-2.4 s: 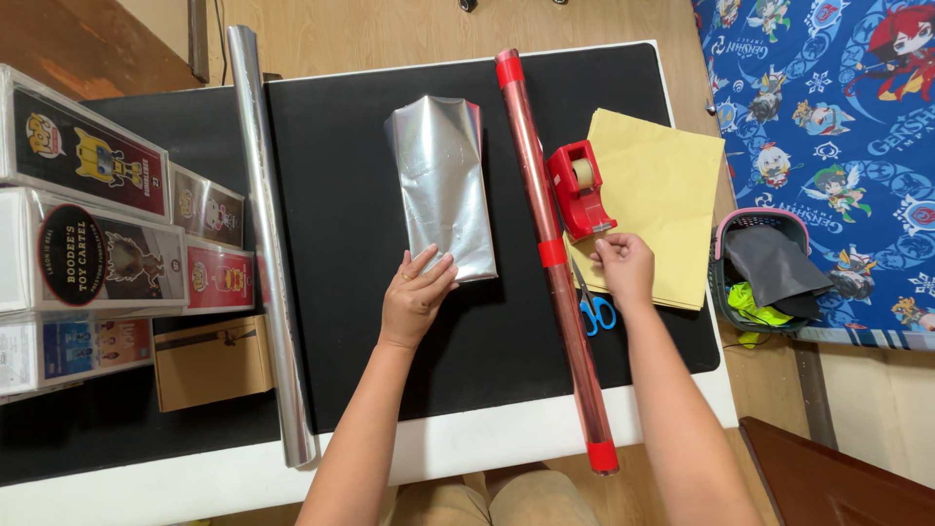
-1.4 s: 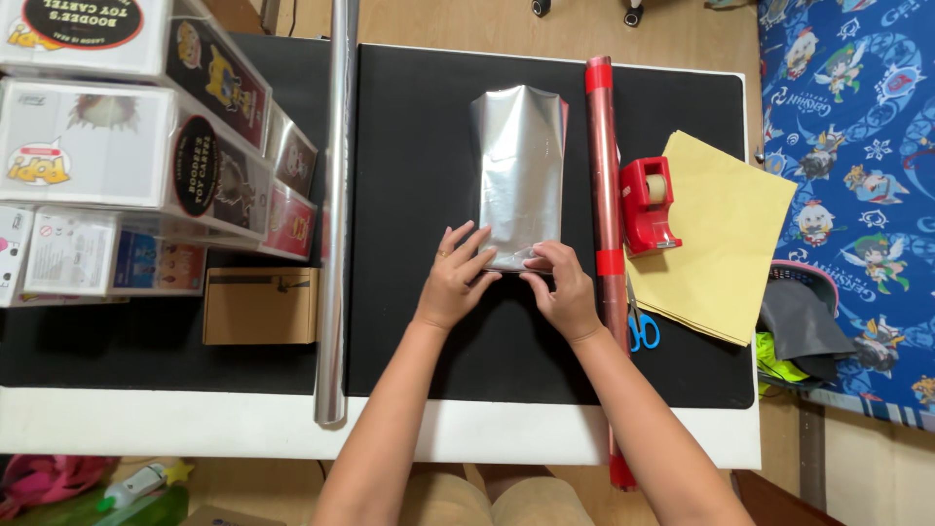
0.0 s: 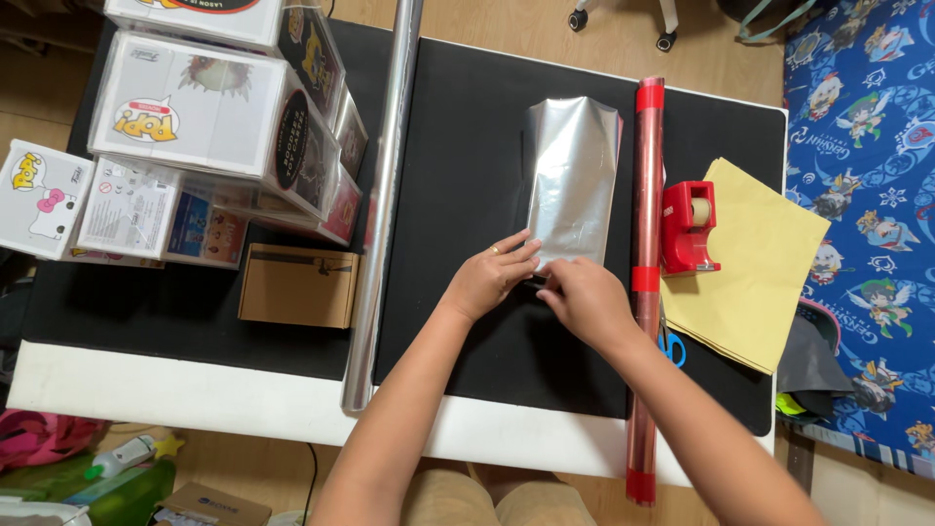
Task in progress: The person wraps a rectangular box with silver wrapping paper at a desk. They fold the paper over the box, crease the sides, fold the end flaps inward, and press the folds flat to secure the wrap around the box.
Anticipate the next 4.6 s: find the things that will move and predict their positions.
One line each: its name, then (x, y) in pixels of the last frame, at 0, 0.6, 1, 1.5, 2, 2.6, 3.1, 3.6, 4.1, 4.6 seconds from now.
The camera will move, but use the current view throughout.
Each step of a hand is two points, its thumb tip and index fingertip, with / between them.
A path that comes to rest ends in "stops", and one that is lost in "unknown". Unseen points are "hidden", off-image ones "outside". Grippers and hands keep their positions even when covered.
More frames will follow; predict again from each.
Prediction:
box wrapped in silver paper: (573, 187) (573, 187) (573, 187) (573, 187) (573, 187) (573, 187) (573, 187) (573, 187) (585, 194) (551, 267)
left hand: (528, 271)/(536, 263) (529, 272)/(538, 260) (528, 272)/(540, 261) (525, 271)/(540, 261) (519, 271)/(539, 261) (529, 277)/(539, 262) (532, 271)/(541, 259) (525, 270)/(539, 241) (542, 258)/(531, 214) (500, 325)/(494, 281)
right hand: (544, 296)/(550, 281) (537, 295)/(538, 292) (533, 288)/(534, 286) (531, 281)/(535, 280) (532, 277)/(535, 280) (536, 278)/(565, 287) (539, 267)/(557, 272) (564, 234)/(575, 238) (588, 255)/(614, 225) (570, 318)/(595, 280)

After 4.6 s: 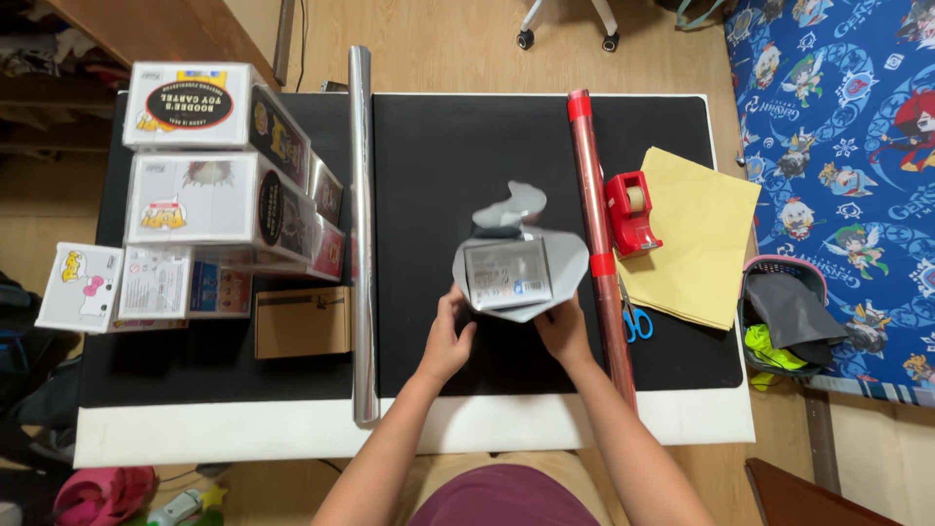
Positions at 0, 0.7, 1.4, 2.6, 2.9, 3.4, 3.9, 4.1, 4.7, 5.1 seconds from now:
box wrapped in silver paper: (511, 269) (512, 267) (500, 270) (498, 269) (495, 258) (496, 254) (494, 260) stops
left hand: (476, 325)/(463, 289) (490, 322)/(464, 264) (491, 324)/(441, 255) (501, 341)/(479, 334) (526, 311)/(518, 300) (533, 316)/(521, 297) (501, 349)/(515, 315) (503, 354)/(511, 312) (508, 313)/(508, 308) (514, 297)/(521, 261)
right hand: (535, 309)/(551, 273) (532, 326)/(549, 278) (526, 329)/(532, 269) (547, 318)/(521, 295) (559, 314)/(517, 287) (530, 325)/(527, 302) (529, 324)/(534, 314) (528, 326)/(528, 316) (524, 316)/(525, 315) (532, 288)/(519, 273)

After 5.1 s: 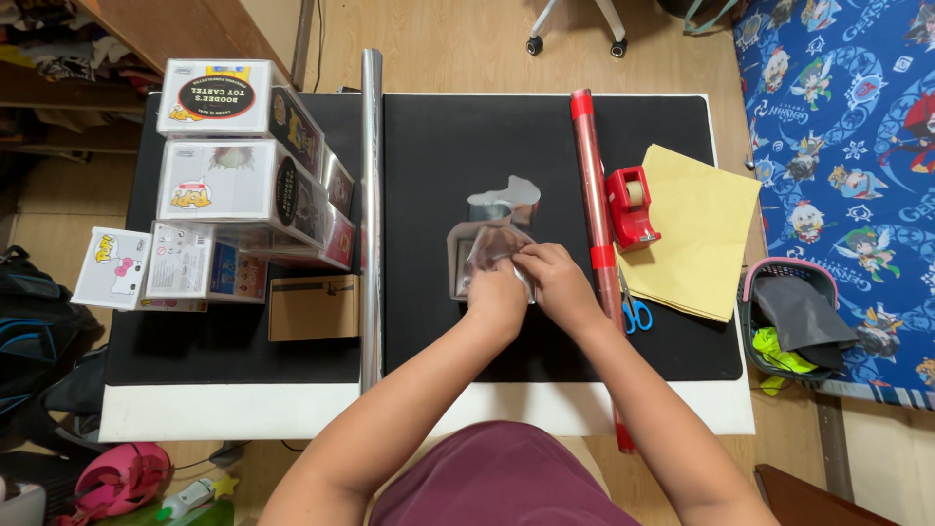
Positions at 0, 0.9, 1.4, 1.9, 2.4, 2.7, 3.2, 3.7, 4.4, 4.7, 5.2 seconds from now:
left hand: (513, 283)/(521, 249) (492, 294)/(498, 283) (480, 291)/(478, 299) (497, 290)/(497, 280) (452, 286)/(471, 260) (454, 284)/(484, 264) (464, 282)/(486, 273) (458, 284)/(485, 277) (481, 314)/(487, 279) (474, 309)/(492, 288) (473, 309)/(495, 286)
right hand: (530, 273)/(517, 258) (512, 284)/(493, 260) (505, 300)/(491, 262) (505, 293)/(490, 261) (505, 297)/(489, 267) (501, 298)/(491, 268) (515, 289)/(522, 248) (510, 292)/(487, 250) (521, 287)/(503, 272) (520, 294)/(510, 287) (530, 314)/(499, 291)

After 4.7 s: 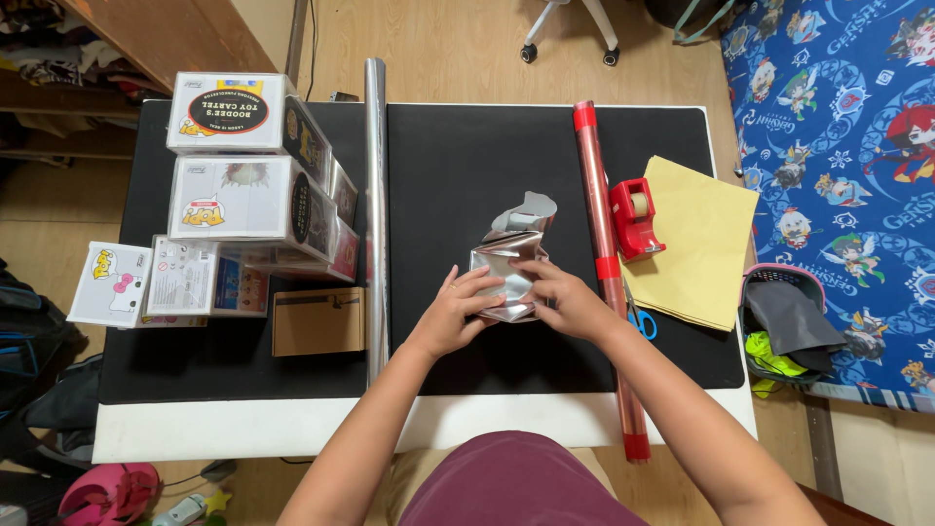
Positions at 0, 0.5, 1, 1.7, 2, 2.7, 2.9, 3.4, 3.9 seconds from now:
right hand: (534, 308)/(524, 302) (546, 330)/(516, 307) (516, 318)/(521, 300) (519, 328)/(528, 312) (518, 331)/(522, 322) (510, 332)/(516, 327) (511, 331)/(523, 319) (508, 334)/(515, 330) (509, 346)/(512, 324)

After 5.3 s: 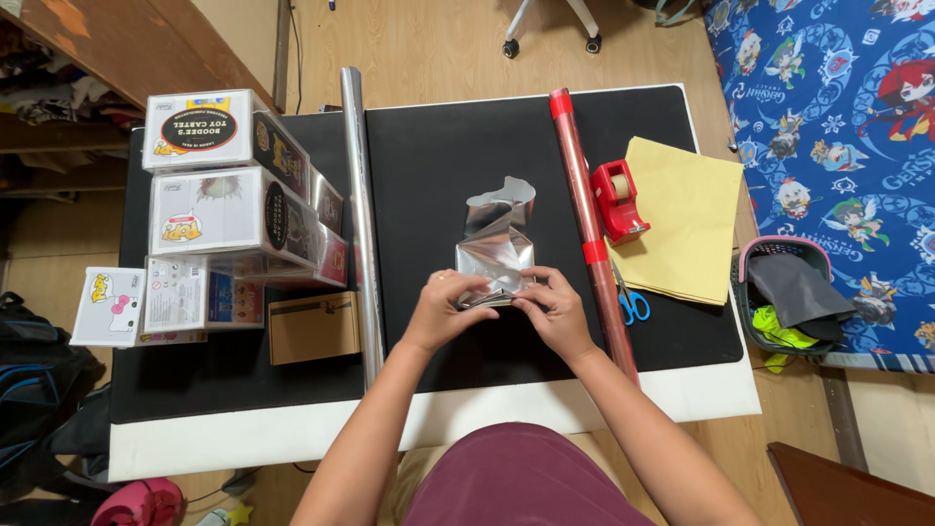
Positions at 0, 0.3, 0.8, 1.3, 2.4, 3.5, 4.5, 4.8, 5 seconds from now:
left hand: (490, 312)/(483, 291) (486, 318)/(478, 301) (471, 313)/(464, 306) (492, 308)/(435, 231) (490, 307)/(451, 239) (482, 311)/(495, 303) (480, 301)/(436, 250) (480, 302)/(435, 243) (479, 302)/(435, 242)
right hand: (517, 301)/(517, 293) (518, 304)/(518, 295) (519, 310)/(515, 303) (519, 299)/(519, 288) (521, 318)/(525, 290) (527, 302)/(531, 292) (514, 299)/(524, 285) (510, 297)/(528, 232) (498, 291)/(520, 231)

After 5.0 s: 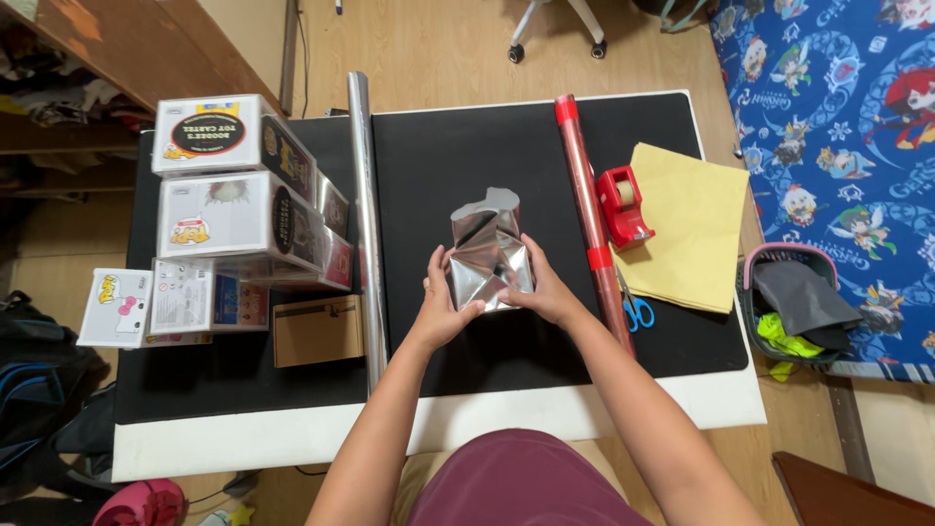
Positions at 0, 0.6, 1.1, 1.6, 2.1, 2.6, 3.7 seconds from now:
left hand: (483, 307)/(440, 246) (493, 284)/(451, 233) (493, 284)/(454, 238) (493, 283)/(463, 245) (494, 282)/(466, 247) (489, 287)/(467, 249) (479, 333)/(471, 248)
right hand: (503, 297)/(525, 236) (502, 289)/(519, 249) (502, 276)/(509, 234) (498, 261)/(494, 237) (500, 247)/(489, 241) (502, 264)/(487, 253) (504, 314)/(485, 263)

